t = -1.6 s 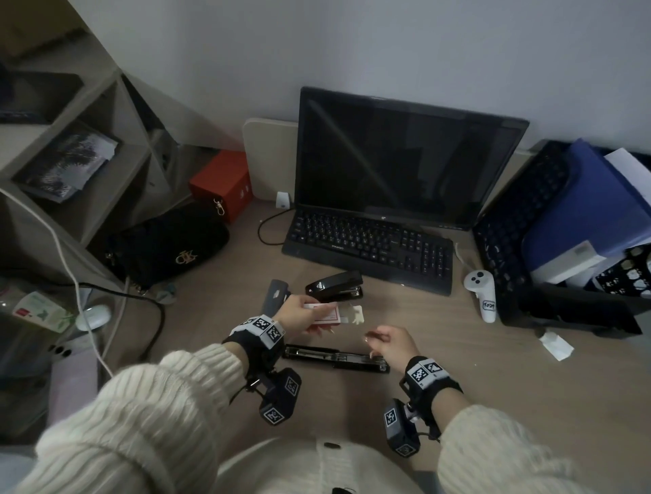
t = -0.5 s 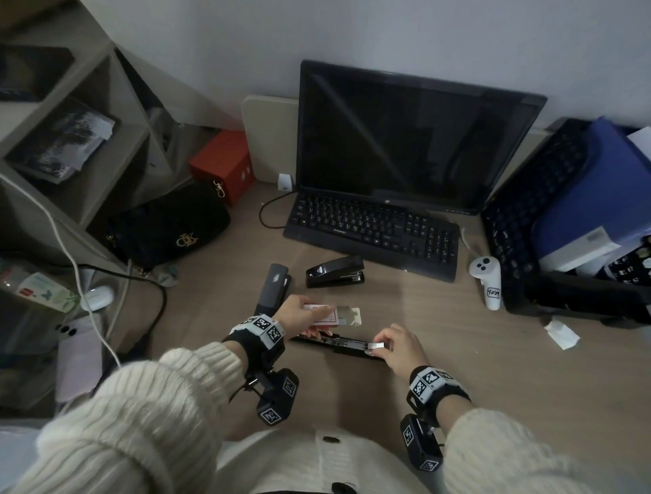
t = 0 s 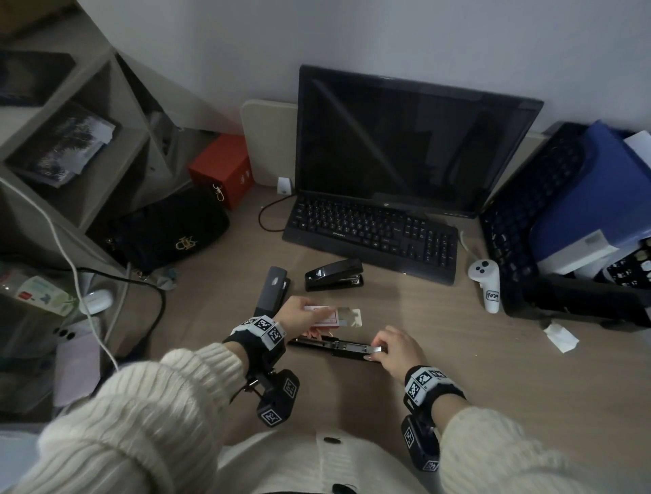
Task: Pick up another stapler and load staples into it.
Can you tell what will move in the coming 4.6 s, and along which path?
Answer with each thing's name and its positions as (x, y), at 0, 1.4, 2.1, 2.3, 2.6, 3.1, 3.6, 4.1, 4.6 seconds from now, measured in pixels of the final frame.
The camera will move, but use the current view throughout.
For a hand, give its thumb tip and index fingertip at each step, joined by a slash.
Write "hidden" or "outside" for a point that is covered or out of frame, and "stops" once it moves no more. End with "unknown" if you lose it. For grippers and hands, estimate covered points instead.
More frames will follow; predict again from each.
black stapler: (338, 347) (338, 347) (338, 347) (338, 347) (338, 347) (338, 349) (340, 328) (346, 314) (344, 311)
small red and white staple box: (323, 317) (333, 318) (352, 308) (371, 307) (370, 310) stops
left hand: (335, 306)/(329, 317) (347, 307)/(339, 316) (330, 284)/(332, 305) (318, 308)/(315, 315) (321, 345)/(315, 332) (303, 351)/(308, 333) (312, 328)/(313, 318) (320, 316)/(320, 309) (317, 311)/(317, 298)
right hand: (367, 353)/(374, 349) (337, 339)/(337, 310) (358, 321)/(364, 302) (373, 318)/(384, 304) (370, 321)/(381, 300) (364, 361)/(371, 341) (367, 342)/(378, 336) (370, 333)/(375, 315) (365, 325)/(370, 308)

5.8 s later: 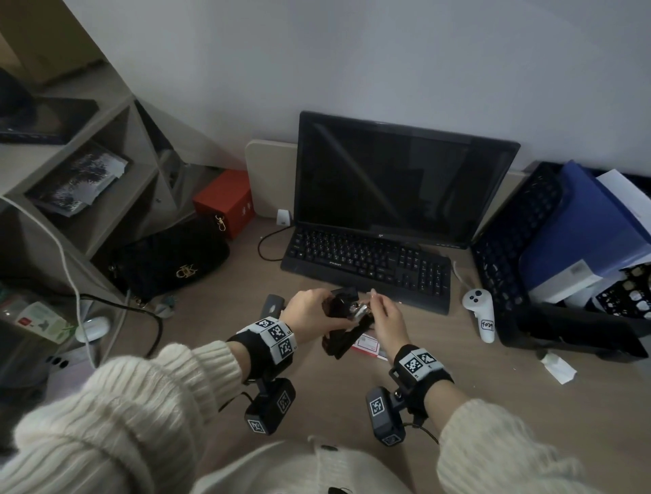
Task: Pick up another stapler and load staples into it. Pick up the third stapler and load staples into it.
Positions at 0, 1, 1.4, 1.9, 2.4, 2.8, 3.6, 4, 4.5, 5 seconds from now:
black stapler: (346, 326) (341, 321) (343, 330) (382, 315) (396, 320) (397, 319) (393, 319) (400, 323) stops
gray stapler: (272, 308) (272, 308) (272, 308) (272, 308) (274, 306) (276, 304) (290, 347) (320, 354) (324, 358) (317, 363)
left hand: (354, 319)/(336, 309) (357, 348)/(335, 299) (344, 351)/(339, 329) (325, 341)/(314, 323) (302, 309)/(295, 310) (293, 312)/(267, 284) (293, 342)/(284, 330) (317, 356)/(314, 333) (318, 359)/(306, 345) (285, 367)/(285, 350)
right hand: (371, 292)/(360, 299) (343, 297)/(348, 290) (344, 310)/(351, 310) (390, 311)/(396, 322) (411, 318)/(410, 339) (412, 323)/(425, 323) (382, 319)/(389, 310) (348, 324)/(345, 338) (359, 339)/(355, 351) (367, 351)/(362, 353)

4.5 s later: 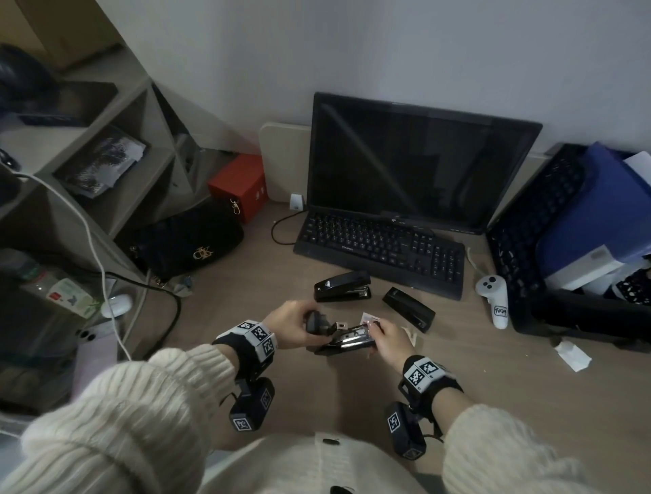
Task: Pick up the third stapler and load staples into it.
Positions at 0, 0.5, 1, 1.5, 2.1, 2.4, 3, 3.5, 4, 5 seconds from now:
gray stapler: (336, 337) (329, 342) (326, 345) (325, 345) (338, 344) stops
small red and white staple box: (370, 320) (370, 320) (370, 320) (370, 320) (370, 320) (376, 324) (374, 316) (358, 286) (337, 282) (334, 288)
left hand: (329, 338)/(318, 324) (298, 346)/(297, 329) (280, 347)/(285, 332) (281, 352)/(284, 335) (305, 336)/(306, 323) (322, 308)/(314, 312) (327, 301)/(327, 303) (363, 276)/(353, 288) (347, 282)/(347, 286) (344, 286)/(346, 290)
right hand: (370, 321)/(366, 332) (377, 333)/(373, 334) (383, 343)/(379, 339) (386, 344)/(377, 336) (401, 343)/(402, 341) (383, 336)/(391, 316) (377, 333)/(390, 326) (370, 306)/(374, 289) (364, 290)/(363, 287) (361, 294)/(362, 296)

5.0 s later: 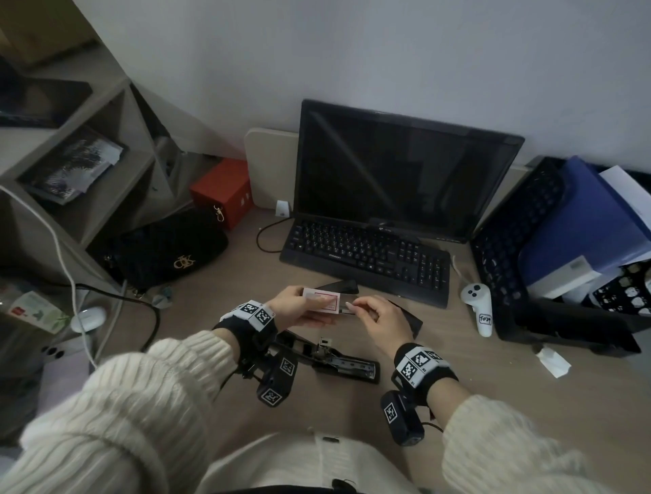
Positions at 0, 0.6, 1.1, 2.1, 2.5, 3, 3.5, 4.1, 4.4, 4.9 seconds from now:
small red and white staple box: (322, 300) (322, 301) (327, 301) (313, 295) (309, 303) stops
silver strip of staples: hidden (346, 310) (349, 311) (367, 309) (358, 359) (343, 362) stops
left hand: (333, 298)/(334, 302) (332, 298)/(334, 302) (340, 296)/(339, 301) (325, 290)/(323, 294) (321, 299)/(318, 304) stops
right hand: (350, 305)/(350, 307) (351, 313)/(353, 314) (353, 313)/(352, 307) (364, 308)/(371, 311) (356, 356)/(355, 355) (345, 359)/(345, 356) (344, 361)/(347, 361) (345, 360)/(348, 357) (339, 366)/(345, 361) (349, 370)/(346, 364)

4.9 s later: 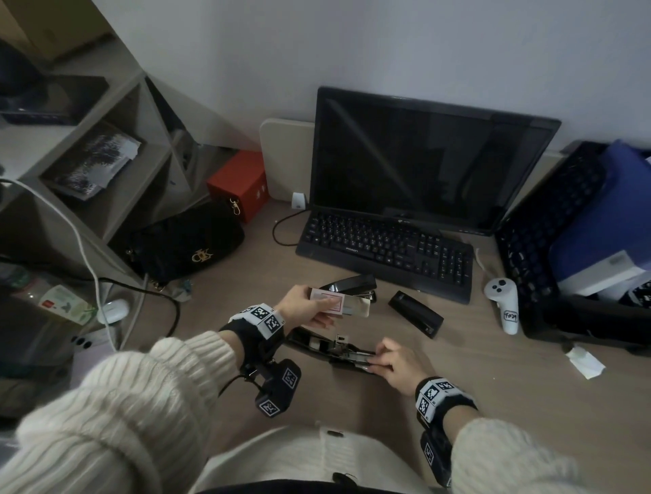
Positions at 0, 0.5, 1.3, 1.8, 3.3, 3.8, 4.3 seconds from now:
silver strip of staples: hidden hidden hidden (378, 321) (371, 358) stops
right hand: (367, 366)/(364, 360) (367, 320)/(368, 307) (359, 314)/(363, 312) (375, 324)/(377, 317) (376, 362)/(378, 354) stops

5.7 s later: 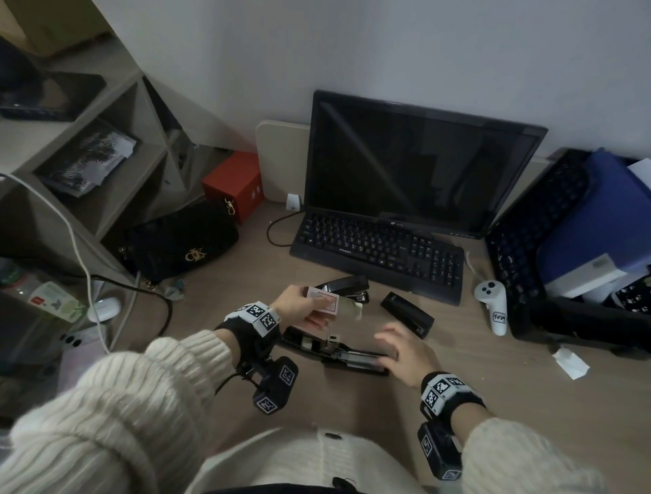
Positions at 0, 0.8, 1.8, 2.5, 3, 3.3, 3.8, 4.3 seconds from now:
gray stapler: (334, 353) (334, 353) (330, 351) (333, 348) (324, 353) (327, 346) (335, 332) (342, 317)
small red and white staple box: (322, 300) (375, 314) (373, 327) (373, 327) hidden hidden hidden hidden
left hand: (334, 299)/(331, 304) (349, 293)/(340, 291) (298, 360)/(309, 322) (321, 340)/(317, 318) (339, 349)/(323, 322) (343, 325)/(317, 321) (358, 311)/(328, 311) (354, 322)/(336, 301)
right hand: (372, 358)/(372, 335) (378, 331)/(388, 312) (371, 378)/(376, 344) (361, 367)/(368, 343) (342, 345)/(350, 312) (340, 326)/(351, 305) (316, 330)/(346, 281) (334, 308)/(363, 278)

